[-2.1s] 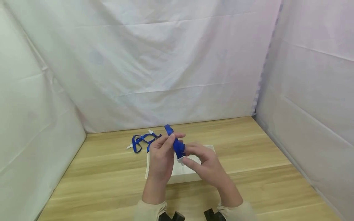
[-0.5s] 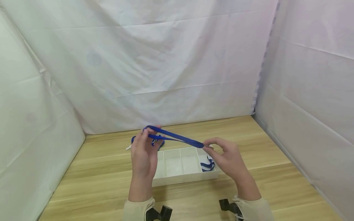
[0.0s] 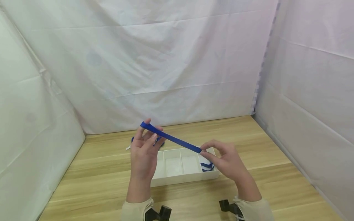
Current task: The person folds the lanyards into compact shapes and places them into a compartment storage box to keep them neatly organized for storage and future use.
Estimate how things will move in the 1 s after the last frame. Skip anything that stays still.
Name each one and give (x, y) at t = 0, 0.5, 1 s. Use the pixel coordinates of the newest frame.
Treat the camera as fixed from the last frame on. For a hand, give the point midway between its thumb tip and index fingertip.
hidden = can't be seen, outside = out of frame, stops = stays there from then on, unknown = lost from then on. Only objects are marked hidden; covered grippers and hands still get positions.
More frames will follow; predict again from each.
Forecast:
blue lanyard with white clip: (171, 138) (173, 135) (180, 147)
left hand: (153, 127) (157, 130) (174, 142)
right hand: (202, 153) (205, 151) (202, 146)

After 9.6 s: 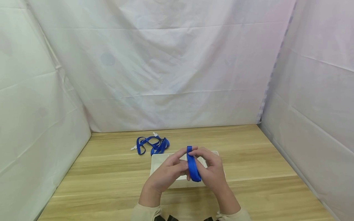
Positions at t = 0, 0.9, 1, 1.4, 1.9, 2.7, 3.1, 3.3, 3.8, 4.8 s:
blue lanyard with white clip: (192, 165) (191, 163) (190, 163) (191, 163) (191, 164) (193, 162) (193, 165) (194, 165) (197, 158) (196, 149)
right hand: (191, 158) (190, 158) (190, 157) (190, 157) (190, 158) (193, 157) (190, 160) (190, 162) (195, 155) (199, 149)

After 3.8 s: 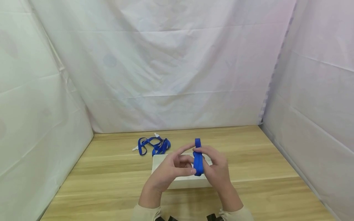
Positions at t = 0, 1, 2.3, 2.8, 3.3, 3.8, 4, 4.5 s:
blue lanyard with white clip: (198, 158) (196, 149) (197, 158) (194, 155) (199, 159) (200, 154) (196, 150) (187, 149)
left hand: (196, 157) (198, 151) (194, 150) (190, 145) (197, 149) (195, 148) (193, 148) (188, 143)
right hand: (196, 155) (200, 149) (199, 154) (202, 151) (199, 151) (202, 147) (198, 149) (191, 159)

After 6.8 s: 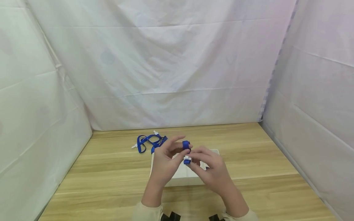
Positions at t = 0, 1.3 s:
right hand: (187, 162) (190, 155)

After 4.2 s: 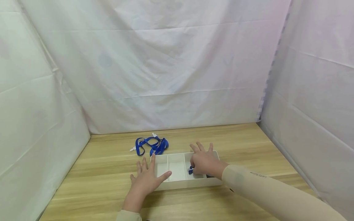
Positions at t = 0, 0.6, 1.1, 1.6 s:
left hand: (161, 164) (161, 164) (161, 164) (152, 146)
right hand: (196, 173) (196, 174) (195, 165) (183, 148)

